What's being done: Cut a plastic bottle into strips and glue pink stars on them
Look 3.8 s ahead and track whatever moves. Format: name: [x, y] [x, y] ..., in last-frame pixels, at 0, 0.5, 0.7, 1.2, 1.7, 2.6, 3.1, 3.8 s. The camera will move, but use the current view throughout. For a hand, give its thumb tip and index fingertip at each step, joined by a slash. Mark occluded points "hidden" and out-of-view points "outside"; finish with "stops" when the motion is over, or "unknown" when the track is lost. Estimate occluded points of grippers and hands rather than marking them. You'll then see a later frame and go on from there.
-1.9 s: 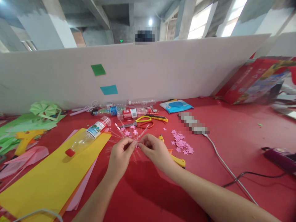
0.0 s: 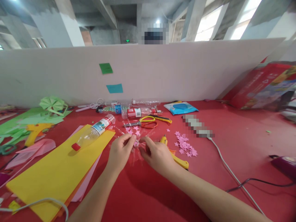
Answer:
left hand: [136, 136]/[135, 147] [136, 136]/[137, 141] [132, 139]/[134, 138] [130, 141]/[132, 139] [127, 139]/[131, 139] [121, 130]/[121, 131] [126, 134]/[126, 138] [153, 160]/[155, 153]
right hand: [142, 148]/[140, 143] [141, 147]/[140, 143] [143, 148]/[138, 143] [139, 149]/[136, 146] [138, 152]/[136, 141] [158, 129]/[155, 126] [181, 137]/[178, 137] [170, 140]/[171, 143]

